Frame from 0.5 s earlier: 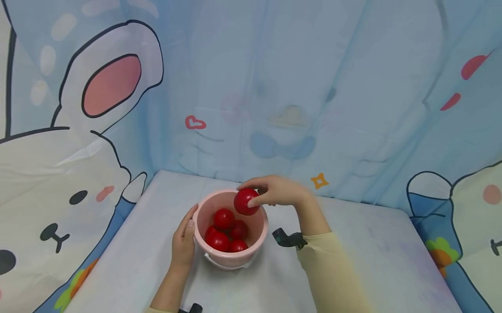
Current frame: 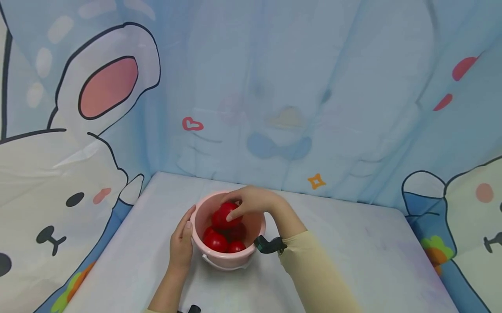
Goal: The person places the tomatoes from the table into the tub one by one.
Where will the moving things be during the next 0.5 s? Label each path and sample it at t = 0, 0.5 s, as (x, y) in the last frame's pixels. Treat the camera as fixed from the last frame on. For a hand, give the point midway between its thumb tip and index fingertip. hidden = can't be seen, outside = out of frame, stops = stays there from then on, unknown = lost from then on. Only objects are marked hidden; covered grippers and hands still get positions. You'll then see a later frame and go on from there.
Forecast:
red tomato: (229, 216) (242, 234)

